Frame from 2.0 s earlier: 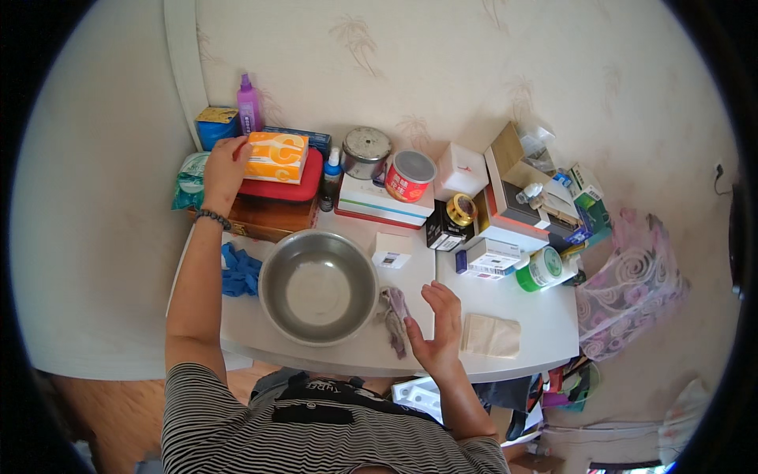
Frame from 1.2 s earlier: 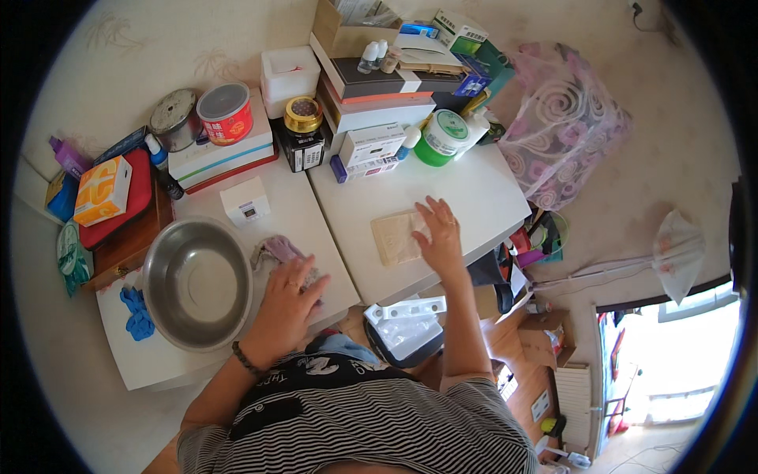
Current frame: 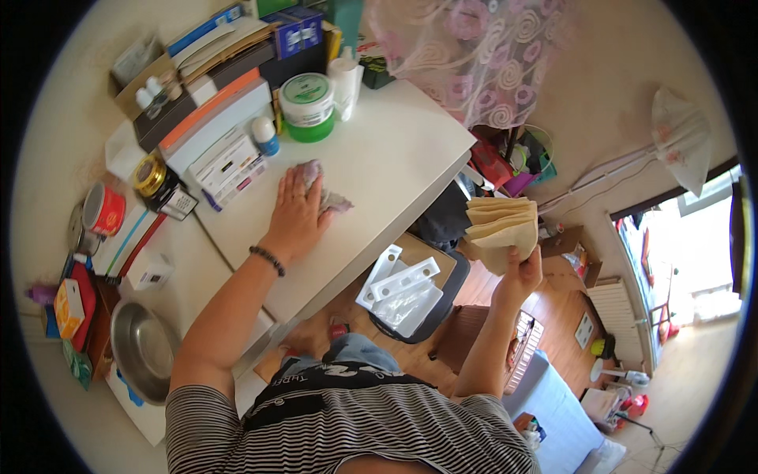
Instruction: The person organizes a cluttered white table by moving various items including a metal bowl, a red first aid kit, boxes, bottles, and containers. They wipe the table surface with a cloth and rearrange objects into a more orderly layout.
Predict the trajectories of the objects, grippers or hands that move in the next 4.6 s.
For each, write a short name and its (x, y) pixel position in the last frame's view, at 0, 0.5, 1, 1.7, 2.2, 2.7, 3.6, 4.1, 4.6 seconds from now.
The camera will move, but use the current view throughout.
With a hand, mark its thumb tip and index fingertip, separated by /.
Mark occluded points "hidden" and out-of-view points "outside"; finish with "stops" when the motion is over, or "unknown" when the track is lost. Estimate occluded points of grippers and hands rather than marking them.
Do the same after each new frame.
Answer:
purple-gray cleaning rag: (320, 187) (432, 120) (369, 198) (244, 345) (209, 370) (208, 282) (207, 288) stops
stack of beige paper napkins: (502, 230) (512, 274) (479, 260) (368, 244) (271, 256) stops
small white box with dark picture: (149, 271) (149, 271) (149, 271) (149, 271) (149, 271) (149, 271) (108, 185) (107, 205) (59, 211)
left hand: (327, 213)/(319, 173) (429, 135)/(433, 111) (348, 201)/(365, 206) (245, 346)/(247, 338) (229, 371)/(207, 355) (164, 402)/(145, 392) (161, 389)/(164, 376) stops
right hand: (513, 243)/(513, 244) (516, 292)/(518, 292) (487, 278)/(489, 278) (402, 241)/(405, 230) (247, 319)/(236, 287) (212, 295)/(202, 270) (123, 196)/(124, 155) (122, 195)/(110, 171) (69, 199)/(60, 177)

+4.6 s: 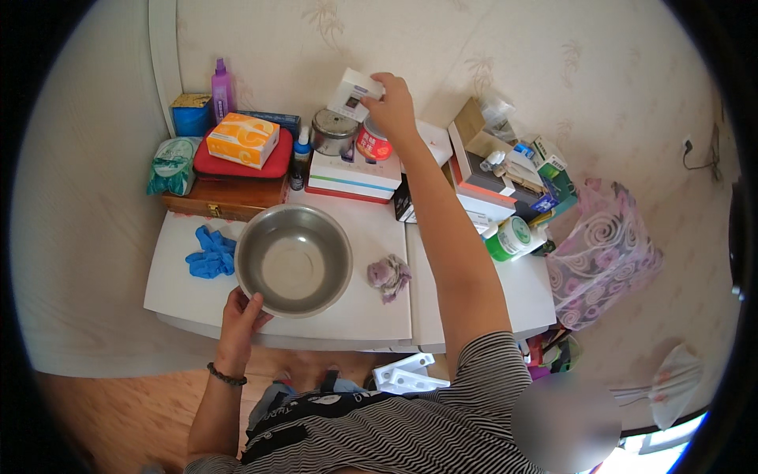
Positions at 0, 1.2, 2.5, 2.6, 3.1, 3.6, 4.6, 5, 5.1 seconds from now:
purple-gray cleaning rag: (388, 276) (388, 276) (388, 276) (388, 276) (388, 276) (388, 276) (388, 274) (332, 253) (319, 247)
stainless steel bowl: (294, 261) (294, 261) (294, 261) (294, 261) (295, 260) (295, 260) (301, 271) (275, 281) (253, 275)
small white box with dark picture: (355, 96) (336, 91) (431, 118) (431, 117) (394, 101) (343, 96) stops
left hand: (258, 293)/(255, 284) (258, 294)/(255, 284) (256, 295)/(251, 284) (255, 295)/(251, 284) (257, 295)/(253, 284) (260, 293)/(255, 282) (259, 305)/(263, 292) (210, 313)/(219, 305) (185, 308)/(192, 302)
right hand: (363, 102)/(373, 81) (324, 105)/(345, 80) (427, 114)/(449, 101) (428, 112)/(450, 100) (388, 95)/(415, 88) (337, 98)/(360, 81) (368, 276)/(372, 254) (302, 282)/(299, 264) (327, 246)/(321, 238)

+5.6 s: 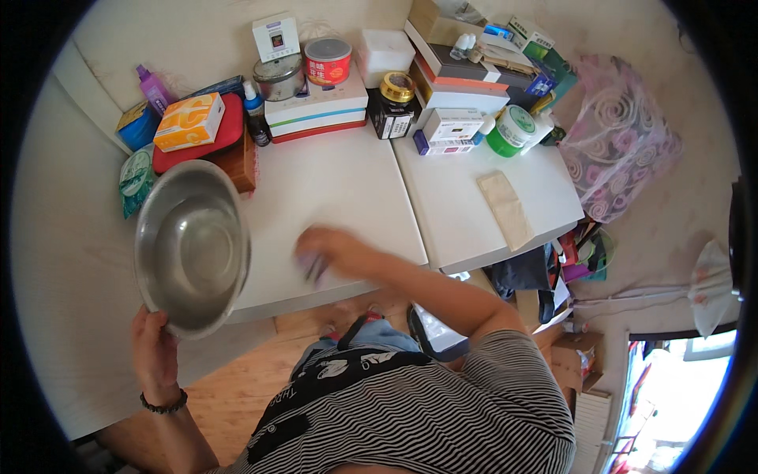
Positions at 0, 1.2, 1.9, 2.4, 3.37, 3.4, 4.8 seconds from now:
purple-gray cleaning rag: (313, 262) (366, 245) stops
stainless steel bowl: (193, 249) (285, 209) (284, 212) (275, 213) (284, 214) (285, 214) (296, 214)
small white box with dark picture: (276, 38) (276, 38) (263, 41) (494, 144) (407, 143) (400, 142) (292, 138)
left hand: (159, 311)/(163, 298) (254, 255)/(260, 243) (255, 252)/(257, 241) (243, 255)/(244, 242) (250, 257)/(257, 249) (250, 258)/(257, 249) (225, 253)/(209, 233)
right hand: (321, 262)/(307, 253) (391, 217)/(393, 189) (274, 45)/(276, 19) (488, 154)/(507, 133) (412, 157)/(423, 129) (404, 156)/(413, 128) (353, 181)/(354, 158)

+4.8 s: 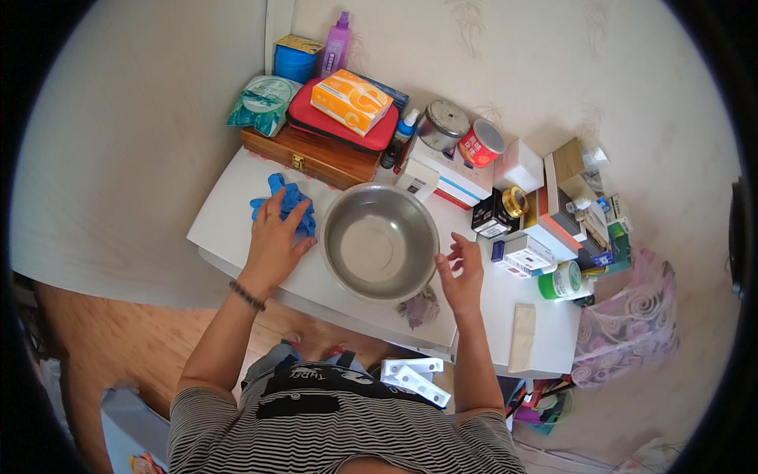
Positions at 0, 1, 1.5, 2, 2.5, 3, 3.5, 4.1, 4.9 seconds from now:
purple-gray cleaning rag: (418, 307) (418, 307) (418, 307) (339, 241) (214, 226) (343, 237) (389, 251) (287, 291) (399, 259)
stainless steel bowl: (379, 243) (456, 259) (466, 255) stops
blue rubber gloves: (288, 207) (255, 219) (227, 230) (196, 269) (179, 287) (193, 282) (197, 267) (188, 263) (205, 263)
left hand: (297, 229)/(300, 202) (236, 199)/(246, 198) (212, 210)/(218, 201) (181, 239)/(191, 232) (163, 262)/(171, 253) (179, 256)/(189, 248) (179, 243)/(192, 233) (170, 239)/(181, 227) (199, 247)/(200, 236)
right hand: (443, 250)/(455, 233) (488, 286)/(480, 285) (490, 293)/(479, 295) (324, 260)/(338, 242) (223, 246)/(216, 222) (308, 258)/(327, 227) (369, 261)/(373, 237) (283, 299)/(273, 276) (369, 264)/(375, 238)

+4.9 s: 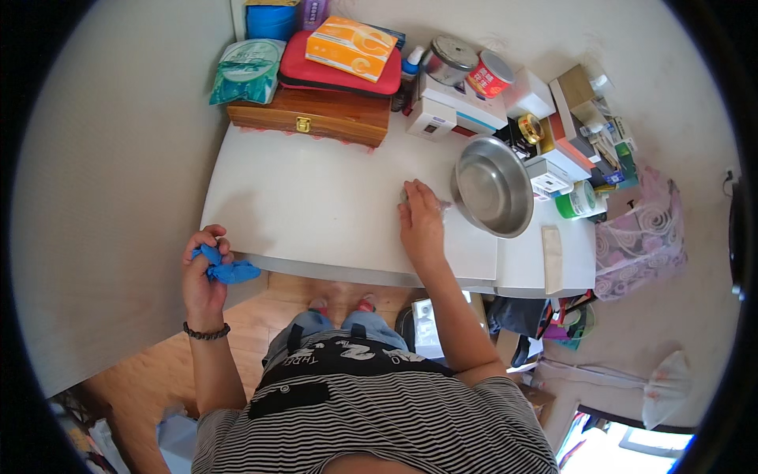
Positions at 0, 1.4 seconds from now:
purple-gray cleaning rag: (424, 203) (417, 245)
blue rubber gloves: (226, 267) (285, 152)
left hand: (214, 252)/(212, 240) (273, 127)/(279, 127)
right hand: (397, 215)/(399, 187) (375, 142)/(373, 131)

